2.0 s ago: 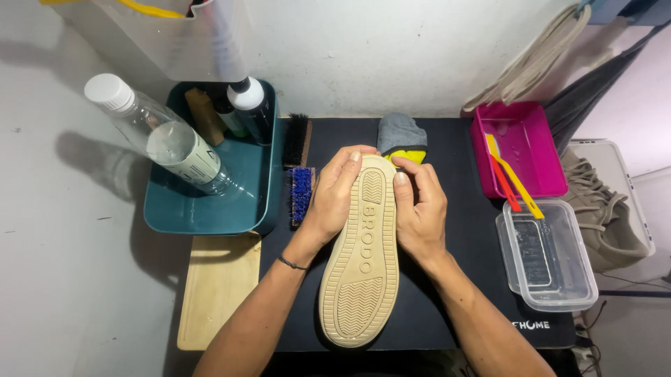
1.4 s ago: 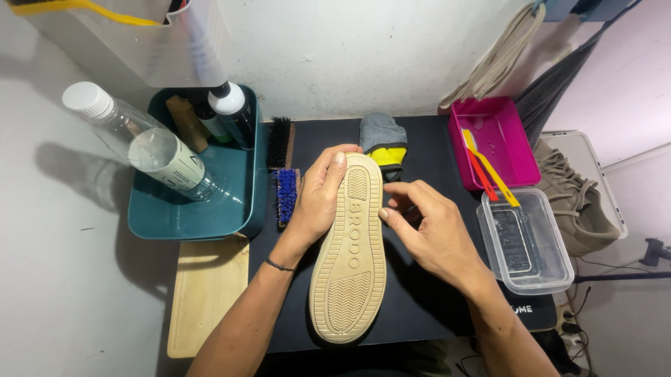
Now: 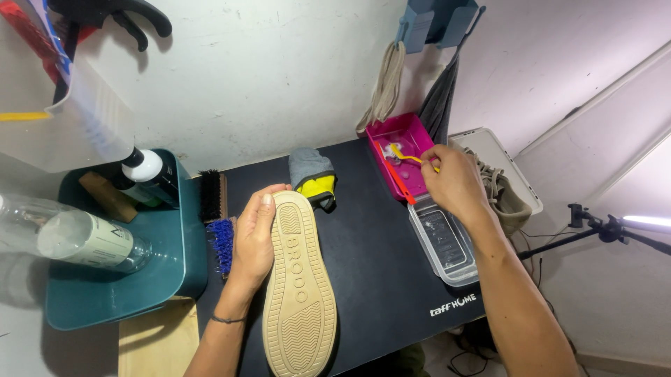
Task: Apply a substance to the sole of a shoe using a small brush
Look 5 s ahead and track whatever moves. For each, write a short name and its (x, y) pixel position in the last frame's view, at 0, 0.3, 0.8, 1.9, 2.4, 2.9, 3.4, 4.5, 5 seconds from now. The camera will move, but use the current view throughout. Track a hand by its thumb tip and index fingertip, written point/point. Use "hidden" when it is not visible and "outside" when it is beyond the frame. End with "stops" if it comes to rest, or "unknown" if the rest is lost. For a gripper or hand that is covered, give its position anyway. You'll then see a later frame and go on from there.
sneaker with tan BRODO sole: (298, 281) (299, 282) (299, 283) (299, 282) (296, 282) (308, 284) (309, 286) (288, 301) (292, 306)
small yellow brush: (421, 161) (421, 168) (430, 170) (427, 187) (466, 215) (454, 242) (459, 240) (440, 227) (366, 253)
left hand: (268, 198)/(284, 187) (268, 198)/(284, 187) (267, 198)/(284, 187) (268, 196)/(282, 186) (270, 194)/(287, 187) (293, 193)/(311, 185) (302, 197)/(321, 193) (303, 205)/(324, 209) (312, 216)/(329, 223)
right hand: (422, 164)/(420, 162) (420, 175)/(414, 171) (433, 175)/(426, 167) (435, 200)/(427, 186) (477, 229)/(467, 211) (457, 251)/(449, 242) (463, 248)/(458, 237) (450, 238)/(447, 225) (354, 264)/(370, 253)

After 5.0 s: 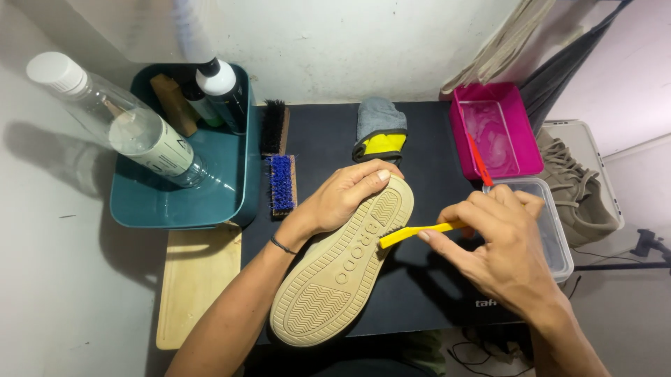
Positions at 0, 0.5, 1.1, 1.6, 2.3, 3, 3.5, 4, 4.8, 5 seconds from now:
small yellow brush: (437, 227) (419, 250) (444, 219) (427, 239) (416, 222) (430, 205) (436, 199) (447, 179) (449, 215) (418, 249)
right hand: (422, 236)/(442, 229) (400, 256)/(409, 254) (425, 221)/(437, 222) (406, 243)/(419, 241) (396, 241)/(400, 238) (399, 220)/(416, 217) (407, 212)/(422, 206) (418, 200)/(428, 193) (415, 213)/(423, 212) (386, 256)/(393, 252)

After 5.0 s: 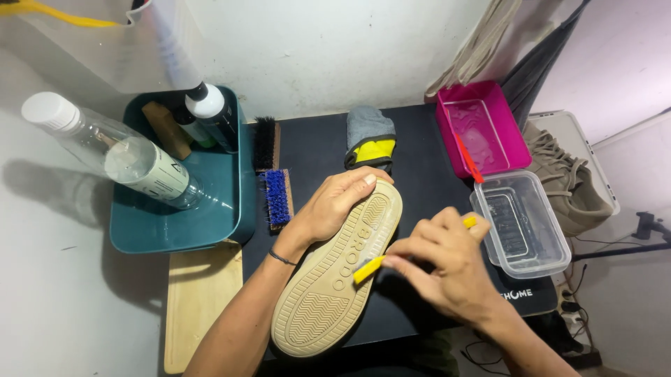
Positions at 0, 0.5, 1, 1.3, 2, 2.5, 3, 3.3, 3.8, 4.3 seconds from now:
small yellow brush: (411, 250) (409, 255) (411, 257) (422, 245) (406, 255) (404, 253) (400, 253) (388, 259) (390, 253) (396, 246)
right hand: (381, 260)/(388, 256) (378, 265)/(385, 260) (381, 264)/(389, 265) (392, 249)/(399, 251) (373, 264)/(388, 263) (375, 257)/(383, 260) (371, 256)/(379, 262) (360, 265)/(368, 267) (360, 258)/(368, 262) (367, 249)/(377, 253)

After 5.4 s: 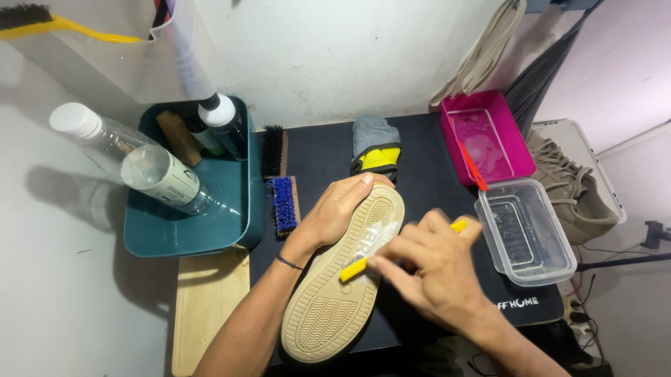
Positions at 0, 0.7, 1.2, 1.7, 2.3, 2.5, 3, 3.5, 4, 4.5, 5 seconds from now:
small yellow brush: (401, 251) (423, 237) (427, 225) (423, 212) (430, 192) (430, 201) (423, 204) (435, 190) (429, 194) (419, 197) (431, 231)
left hand: (371, 175)/(390, 192) (370, 174)/(389, 190) (369, 173)/(392, 178) (372, 174)/(395, 181) (374, 174)/(397, 182) (372, 174)/(395, 181) (372, 174)/(395, 181) (374, 174)/(395, 182) (372, 174)/(394, 181) (372, 174)/(395, 181) (366, 173)/(389, 188)
right hand: (376, 241)/(391, 248) (391, 238)/(400, 248) (395, 231)/(402, 233) (401, 216)/(411, 216) (409, 205)/(418, 201) (405, 216)/(412, 214) (400, 214)/(409, 213) (413, 201)/(421, 201) (408, 205)/(416, 205) (397, 210)/(406, 206) (415, 230)/(404, 211)

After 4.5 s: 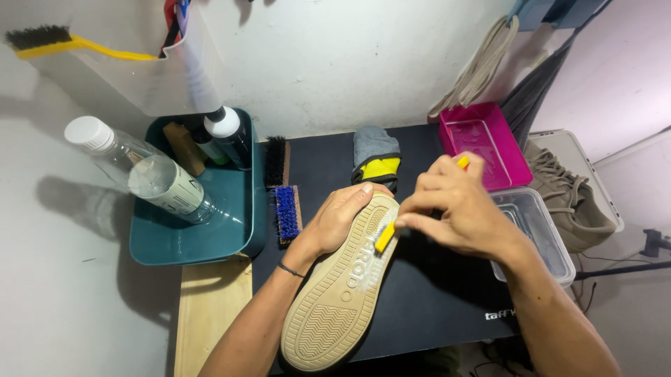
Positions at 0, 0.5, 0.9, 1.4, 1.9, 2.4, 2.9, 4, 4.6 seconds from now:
sneaker with tan BRODO sole: (341, 282) (341, 280) (343, 279) (342, 278) (344, 277) (334, 275) (313, 289) stops
small yellow brush: (417, 208) (430, 241) (417, 251) (437, 231) (422, 232) (426, 240) (439, 246) (439, 262) (441, 257)
left hand: (372, 185)/(394, 192) (367, 184)/(389, 199) (365, 183)/(387, 197) (365, 182)/(388, 196) (371, 192)/(366, 167) (358, 326)/(323, 248) (338, 320)/(311, 262) (342, 311)/(312, 259) (340, 310)/(308, 256)
right hand: (396, 221)/(405, 216) (414, 241)/(404, 221) (407, 251)/(398, 223) (427, 229)/(419, 206) (419, 227)/(410, 216) (419, 237)/(410, 221) (413, 253)/(410, 247) (403, 258)/(407, 258) (407, 252)/(409, 259)

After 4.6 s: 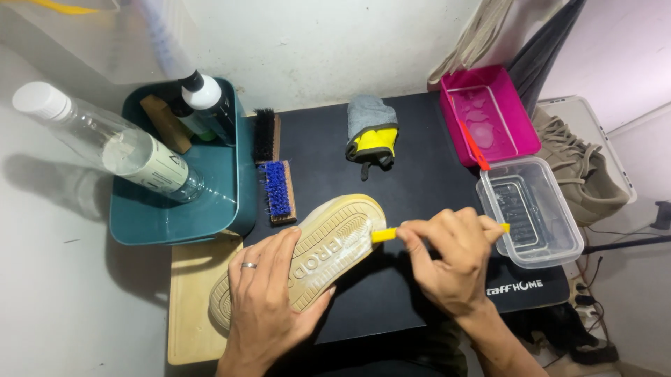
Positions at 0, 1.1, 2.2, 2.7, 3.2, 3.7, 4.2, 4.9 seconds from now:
small yellow brush: (437, 231) (436, 199) (401, 269) (404, 266) (404, 268) (415, 262) (421, 257) (414, 264)
left hand: (332, 288)/(295, 234) (331, 288)/(294, 232) (319, 295)/(284, 228) stops
right hand: (401, 226)/(404, 234) (397, 202)/(405, 211) (366, 258)/(371, 263) (374, 254)/(375, 264) (375, 253)/(376, 265) (386, 245)/(387, 256) (388, 241)/(391, 250) (379, 253)/(382, 260)

